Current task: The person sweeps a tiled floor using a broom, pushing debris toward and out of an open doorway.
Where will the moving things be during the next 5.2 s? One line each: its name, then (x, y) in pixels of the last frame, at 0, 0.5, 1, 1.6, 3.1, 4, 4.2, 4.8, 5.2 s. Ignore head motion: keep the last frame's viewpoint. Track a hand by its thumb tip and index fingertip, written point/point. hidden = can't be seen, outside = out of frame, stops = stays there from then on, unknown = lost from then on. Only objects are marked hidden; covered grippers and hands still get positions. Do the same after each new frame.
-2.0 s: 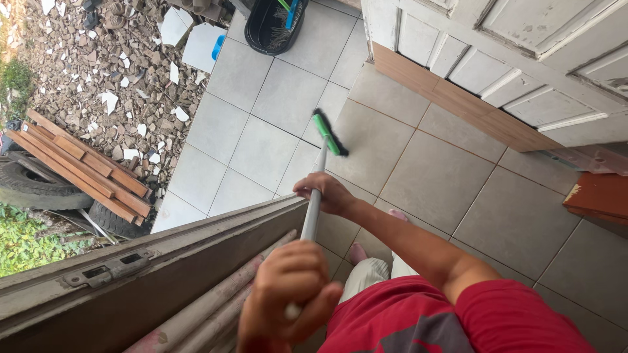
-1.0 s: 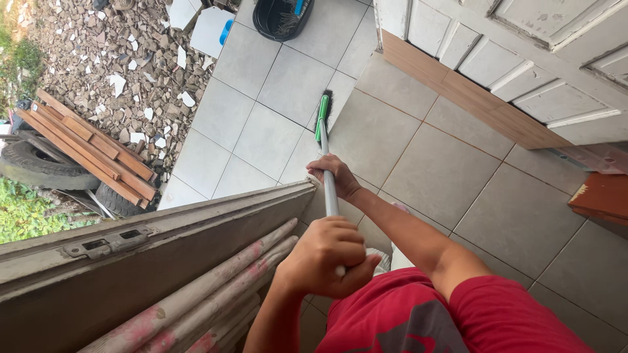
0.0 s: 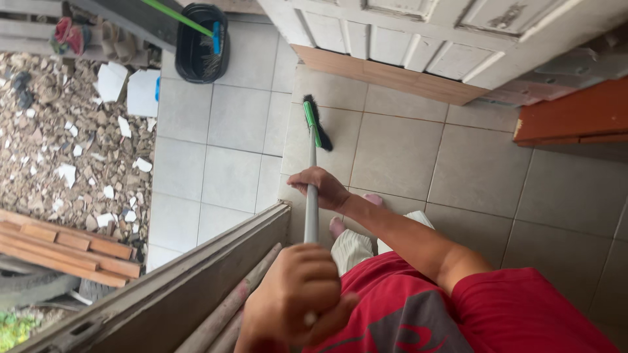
green broom with gray handle: (312, 196) (413, 208) (287, 195) (365, 227) (287, 209) (338, 216) (339, 226) (392, 204) (325, 217)
left hand: (352, 301)/(310, 307) (381, 241)/(360, 246) (288, 303)/(245, 296) (314, 255)/(292, 258) (267, 328)/(244, 318) (345, 334)/(301, 322) outside/(292, 351) (361, 260)/(334, 267) (305, 352)/(272, 343)
right hand: (295, 184)/(290, 180) (412, 188)/(410, 186) (278, 182)/(273, 177) (372, 210)/(370, 206) (274, 195)/(271, 189) (317, 194)/(316, 189) (321, 205)/(319, 199) (385, 185)/(382, 182) (311, 195)/(308, 188)

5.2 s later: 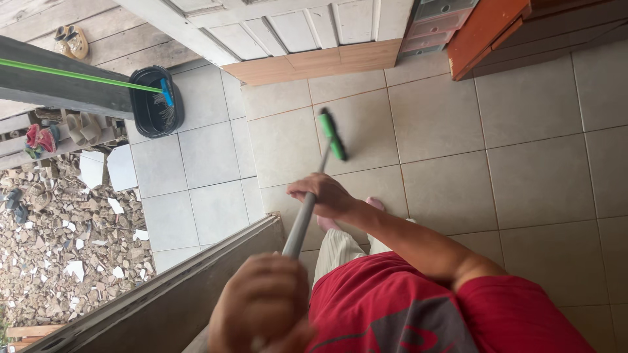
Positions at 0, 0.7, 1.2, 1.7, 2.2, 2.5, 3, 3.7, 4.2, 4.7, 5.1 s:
green broom with gray handle: (308, 204) (310, 234) (309, 260) (321, 272) (258, 259) (347, 252) (305, 232) (404, 192) (332, 181) (382, 161) (329, 205)
left hand: (311, 317)/(278, 319) (274, 333)/(236, 339) outside (270, 348)/outside outside (296, 335)/(269, 341) (314, 343)/(272, 348) (366, 234)/(344, 247) (331, 242)/(297, 260) (364, 218)/(351, 220) (296, 277)/(281, 291)
right hand: (297, 196)/(292, 191) (306, 216)/(303, 213) (309, 242)/(305, 235) (326, 250)/(322, 244) (256, 242)/(253, 240) (348, 231)/(348, 228) (299, 219)/(299, 215) (402, 178)/(402, 176) (326, 170)/(324, 168) (381, 152)/(377, 151) (331, 196)/(328, 195)

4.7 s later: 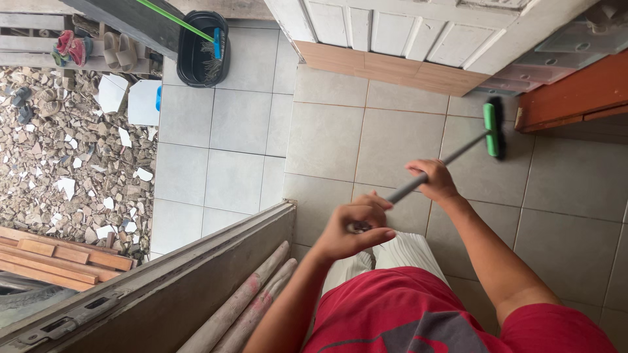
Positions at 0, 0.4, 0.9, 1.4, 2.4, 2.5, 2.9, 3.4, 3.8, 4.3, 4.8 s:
green broom with gray handle: (417, 182) (351, 209) (321, 220) (320, 223) (333, 219) (299, 216) (260, 198) (382, 223) (299, 213) (369, 190) (315, 167)
left hand: (391, 237)/(376, 234) (313, 276)/(292, 285) outside/(262, 346) (267, 280)/(230, 282) (279, 246)/(250, 251) (236, 268)/(199, 272) (275, 287)/(236, 291) (334, 259)/(309, 263) (307, 307)/(261, 311) (325, 243)/(294, 255) (287, 209)/(267, 234)
right hand: (412, 170)/(409, 168) (348, 197)/(346, 195) (316, 209)/(313, 203) (323, 213)/(322, 208) (339, 210)/(338, 206) (305, 207)/(305, 204) (255, 192)/(253, 189) (382, 213)/(380, 210) (293, 201)/(290, 198) (363, 180)/(361, 178) (315, 161)/(311, 159)

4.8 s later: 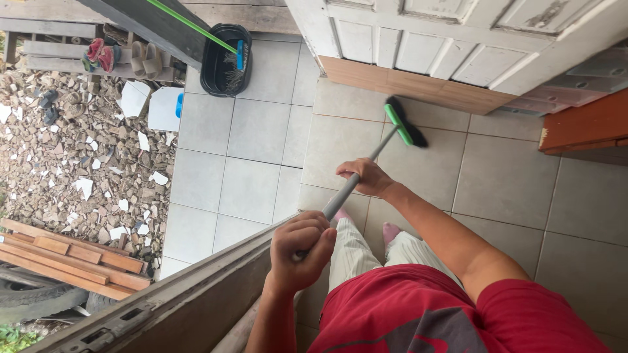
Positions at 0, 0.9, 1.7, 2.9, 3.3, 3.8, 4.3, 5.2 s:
green broom with gray handle: (351, 183) (248, 175) (259, 142) (347, 95) (325, 149) (318, 120) (285, 114) (230, 138)
left hand: (332, 229)/(312, 252) (191, 260)/(146, 251) (254, 157)/(213, 175) (368, 99)/(352, 114) (365, 118)/(346, 139) (335, 116)/(314, 134) (276, 142)/(259, 153) (184, 161)/(159, 167)
right hand: (344, 175)/(340, 173) (259, 176)/(255, 174) (265, 148)/(261, 145) (352, 109)/(351, 107) (330, 177)/(328, 176) (328, 138)/(326, 139) (300, 118)/(297, 117) (259, 149)/(256, 149)

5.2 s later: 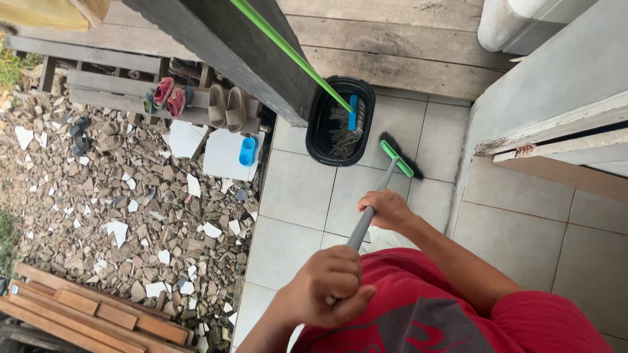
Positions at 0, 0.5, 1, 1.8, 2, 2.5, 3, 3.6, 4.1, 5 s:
green broom with gray handle: (367, 216) (358, 188) (325, 226) (213, 215) (259, 227) (241, 218) (251, 238) (229, 244) (281, 259) (158, 186)
left hand: (373, 288)/(334, 296) (347, 242)/(318, 247) (255, 265)/(232, 253) (157, 317)/(126, 301) (154, 292)/(131, 278) (161, 270)/(133, 272) (127, 306)/(135, 291) (166, 329)/(150, 316) (206, 294)/(196, 296) (65, 207)/(56, 223)
right hand: (368, 213)/(364, 213) (366, 180)/(360, 178) (344, 218)/(344, 216) (223, 209)/(229, 209) (284, 220)/(282, 221) (267, 209)/(265, 210) (276, 224)/(275, 227) (242, 230)/(243, 230) (303, 248)/(304, 248) (192, 177)/(192, 177)

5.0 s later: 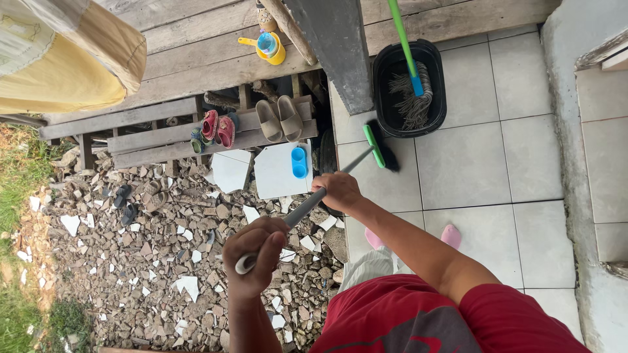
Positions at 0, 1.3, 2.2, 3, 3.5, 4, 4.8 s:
green broom with gray handle: (317, 197) (321, 186) (368, 221) (299, 220) (424, 219) (346, 231) (424, 244)
left hand: (278, 232)/(270, 255) (340, 269)/(323, 277) (330, 264)/(313, 277) (288, 284)/(273, 297) (385, 256)/(372, 265) (356, 321)/(331, 316) (427, 321)/(404, 316)
right hand: (318, 189)/(317, 190) (320, 181)/(321, 180) (374, 216)/(371, 214) (298, 217)/(293, 217) (419, 212)/(418, 213) (329, 224)/(329, 223) (403, 233)/(397, 231)

